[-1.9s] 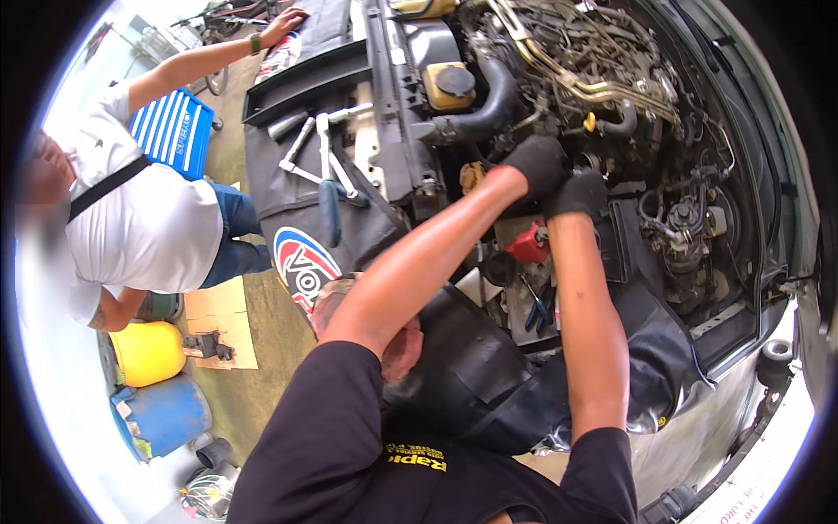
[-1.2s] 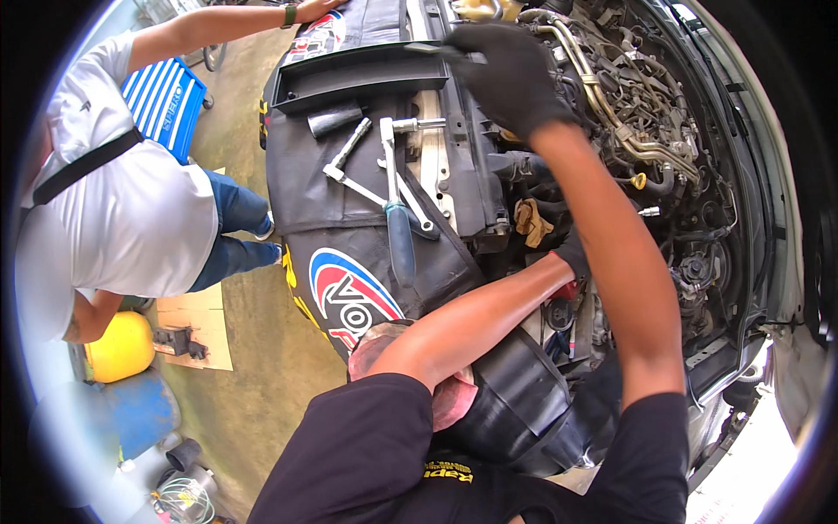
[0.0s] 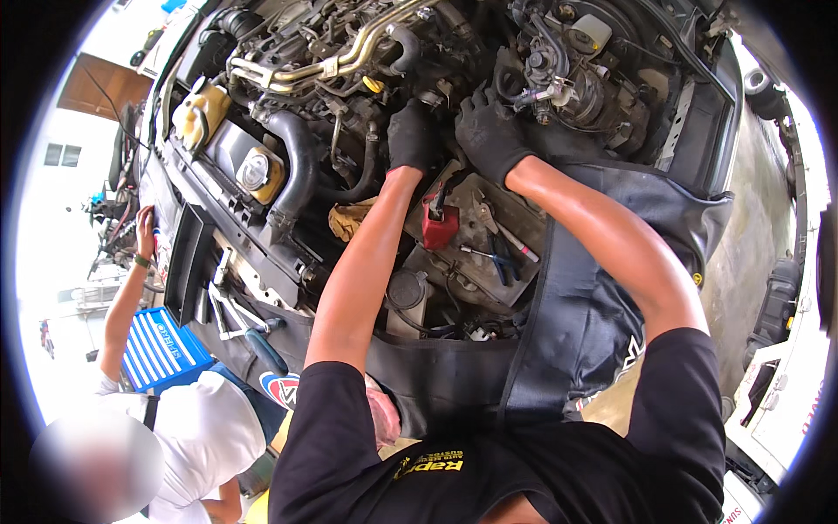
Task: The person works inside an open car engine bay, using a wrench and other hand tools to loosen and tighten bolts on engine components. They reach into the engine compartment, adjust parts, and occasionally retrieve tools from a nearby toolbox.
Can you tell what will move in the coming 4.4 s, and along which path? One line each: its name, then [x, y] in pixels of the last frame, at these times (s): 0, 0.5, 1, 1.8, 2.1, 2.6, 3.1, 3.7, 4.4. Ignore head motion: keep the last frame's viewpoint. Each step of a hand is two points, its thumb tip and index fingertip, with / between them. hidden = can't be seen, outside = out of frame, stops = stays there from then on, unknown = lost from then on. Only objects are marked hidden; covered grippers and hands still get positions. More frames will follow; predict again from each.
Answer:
small hand tool with blue and black handle: [487, 255] [487, 255] [487, 255] [487, 255] [487, 255] [487, 255] [479, 236] [445, 106] [439, 112]
left hand: [442, 117]/[429, 116] [438, 103]/[433, 98] [455, 119]/[445, 102] [451, 116]/[435, 114] [447, 110]/[446, 108] [454, 134]/[451, 110] [451, 130]/[459, 107] [454, 124]/[456, 108] [459, 129]/[457, 99]
right hand: [471, 125]/[473, 118] [462, 127]/[464, 118] [457, 126]/[459, 116] [462, 127]/[464, 119] [460, 125]/[463, 119] [458, 136]/[458, 133] [479, 249]/[478, 244] [449, 112]/[459, 101] [443, 115]/[456, 100]

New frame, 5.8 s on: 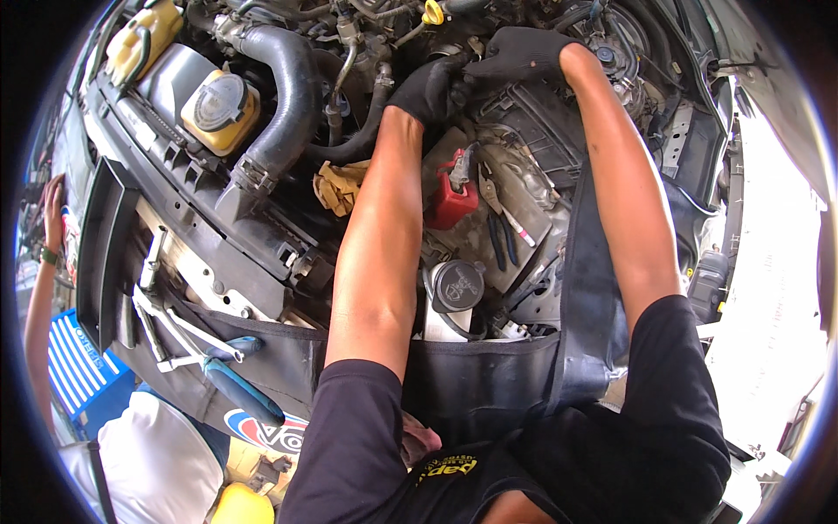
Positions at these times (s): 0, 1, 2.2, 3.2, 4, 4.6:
small hand tool with blue and black handle: [471, 71] [494, 63] [476, 80] [484, 222] hidden hidden
left hand: [471, 74]/[476, 77] [460, 80]/[471, 70] [459, 87]/[476, 73] [470, 51]/[439, 58] [463, 103]/[460, 86] [454, 72]/[452, 77]
right hand: [474, 75]/[509, 70] [488, 62]/[491, 44] [473, 80]/[481, 74] [505, 229]/[504, 225] [477, 237]/[472, 236] [473, 234]/[468, 232]

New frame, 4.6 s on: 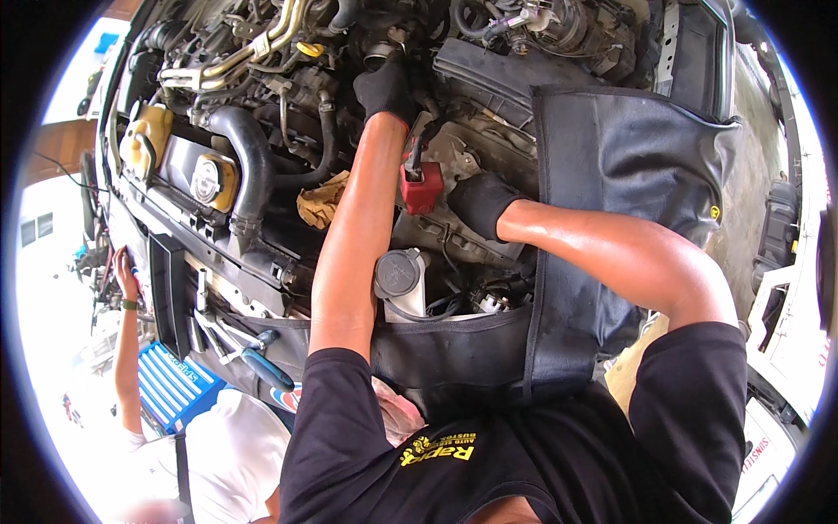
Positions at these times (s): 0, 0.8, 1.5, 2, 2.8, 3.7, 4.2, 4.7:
slim ratchet with blue handle: [246, 350] [246, 350] [246, 350] [246, 350] [246, 350] [246, 350] [246, 350] [255, 318]
chrome extension bar with socket: [213, 339] [213, 339] [213, 339] [213, 339] [213, 339] [213, 339] [213, 339] [205, 319]
left hand: [405, 59]/[409, 63] [421, 78]/[418, 67] [399, 41]/[406, 45] [401, 38]/[409, 51] [390, 81]/[399, 86] [448, 199]/[444, 197] [210, 352]/[202, 349] [220, 331]/[216, 332]
right hand: [470, 207]/[467, 206] [470, 208]/[467, 206] [480, 199]/[478, 193] [478, 196]/[475, 186] [469, 198]/[469, 188] [436, 128]/[428, 122] [449, 99]/[445, 97] [244, 350]/[231, 306]

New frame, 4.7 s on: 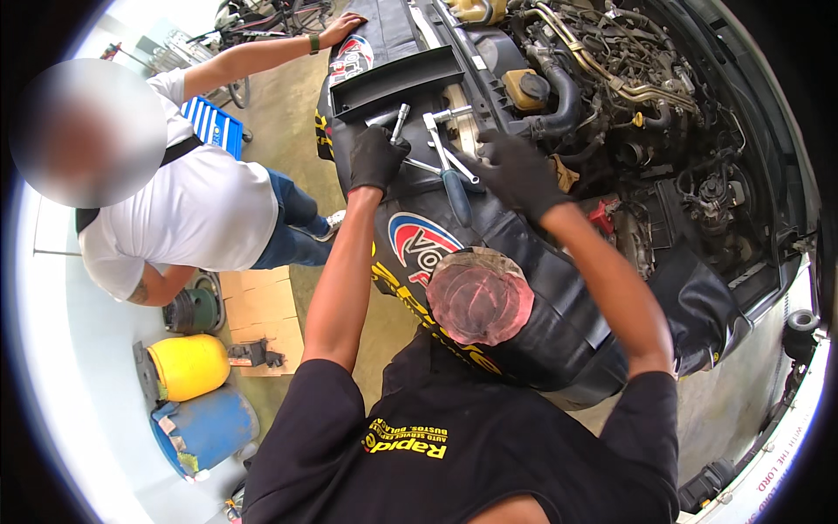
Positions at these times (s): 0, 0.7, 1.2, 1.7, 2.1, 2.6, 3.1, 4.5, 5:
large ratchet with blue handle and socket: [445, 168] [466, 139] [629, 267] hidden hidden hidden hidden hidden hidden
slim ratchet with blue handle: [429, 168] [351, 208] [365, 371] [394, 419] [383, 427] hidden hidden [391, 260] [440, 146]
chrome extension bar with socket: [399, 123] [289, 157] [314, 317] [369, 387] [360, 403] [424, 446] [332, 505] [277, 284] [284, 300]
silver combination wrench: [456, 164] [445, 144] hidden hidden hidden hidden hidden hidden hidden
left hand: [401, 142]/[389, 140] [307, 192]/[308, 173] [317, 329]/[329, 325] [373, 391]/[376, 382] [367, 410]/[369, 404] [428, 453]/[424, 441] [337, 503]/[333, 493] [271, 281]/[287, 284] [284, 299]/[300, 288]
right hand: [471, 167]/[485, 142] [466, 155]/[473, 152] [631, 251]/[633, 249] [612, 235]/[615, 230] [616, 234]/[619, 226] [462, 438]/[445, 426] [359, 505]/[344, 496] [367, 257]/[377, 248] [429, 136]/[446, 118]

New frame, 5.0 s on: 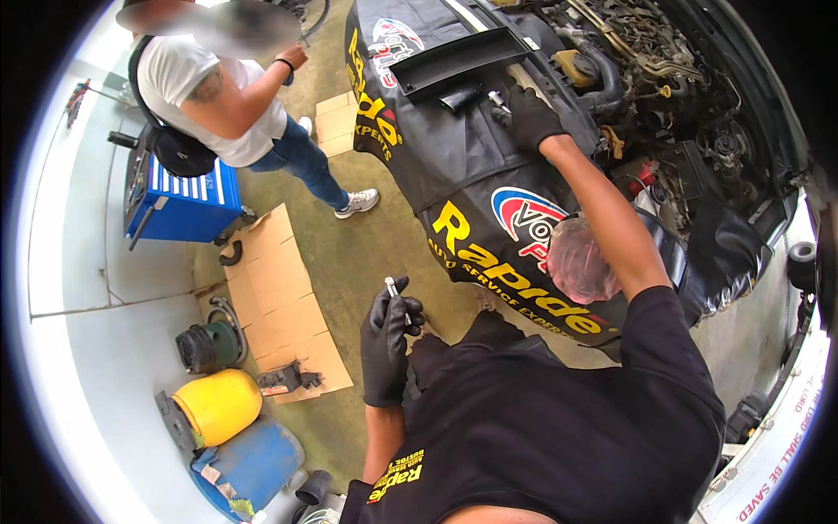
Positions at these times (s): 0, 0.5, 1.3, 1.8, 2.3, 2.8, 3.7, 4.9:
slim ratchet with blue handle: [519, 121] [539, 113] [475, 53] [467, 63] stops
chrome extension bar with socket: [397, 300] [303, 308] [256, 247] [246, 224] [189, 230] [152, 215] [177, 160] [167, 144]
toolbox drawer of sockets: [156, 174] [156, 174] [156, 174] [156, 174] [156, 174] [156, 174] [177, 140] [166, 142]
left hand: [400, 298]/[407, 283] [302, 310]/[311, 293] [254, 245]/[265, 239] [242, 218]/[253, 216] [183, 223]/[194, 221] [149, 211]/[152, 216] [176, 159]/[178, 162] [166, 141]/[169, 143]
right hand: [499, 112]/[512, 94] [521, 113]/[527, 97] [485, 62]/[470, 54] outside [200, 144]/[203, 145] [168, 151]/[172, 156] [182, 130]/[194, 125] [169, 116]/[170, 115]

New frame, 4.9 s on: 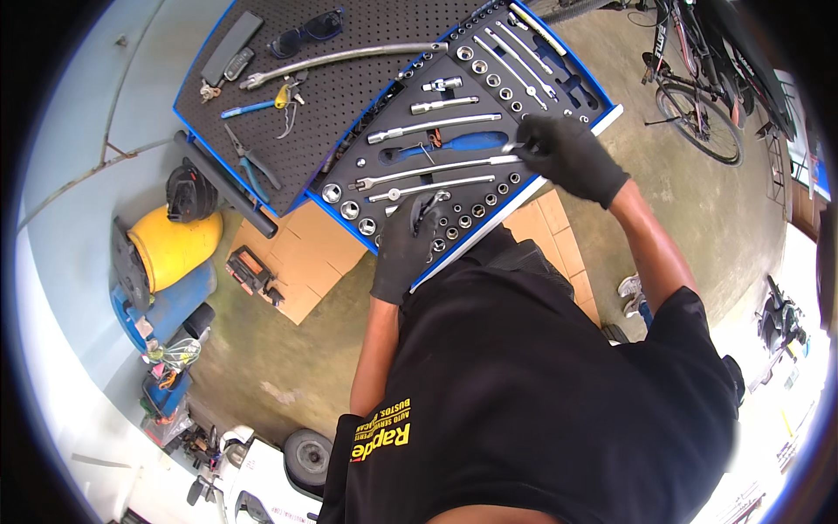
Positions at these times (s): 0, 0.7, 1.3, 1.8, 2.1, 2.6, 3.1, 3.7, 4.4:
chrome extension bar with socket: [431, 206] [484, 378] [420, 500] [372, 503] [387, 511] [451, 522] hidden hidden hidden
small chrome socket adapter: [513, 148] [502, 392] [416, 504] [367, 506] [384, 515] outside [503, 484] hidden hidden
left hand: [437, 212]/[434, 196] [469, 372]/[486, 352] [430, 498]/[438, 493] [370, 501]/[372, 503] [384, 509]/[388, 511] [446, 521]/[448, 520] [493, 496]/[494, 491] [504, 482]/[506, 478] [506, 482]/[509, 477]
right hand: [524, 152]/[527, 141] [500, 395]/[513, 394] [415, 502]/[421, 506] [367, 505]/[368, 507] [384, 514]/[387, 516] [450, 523]/[450, 521] [502, 486]/[504, 480] [509, 484]/[510, 477] [513, 477]/[515, 473]

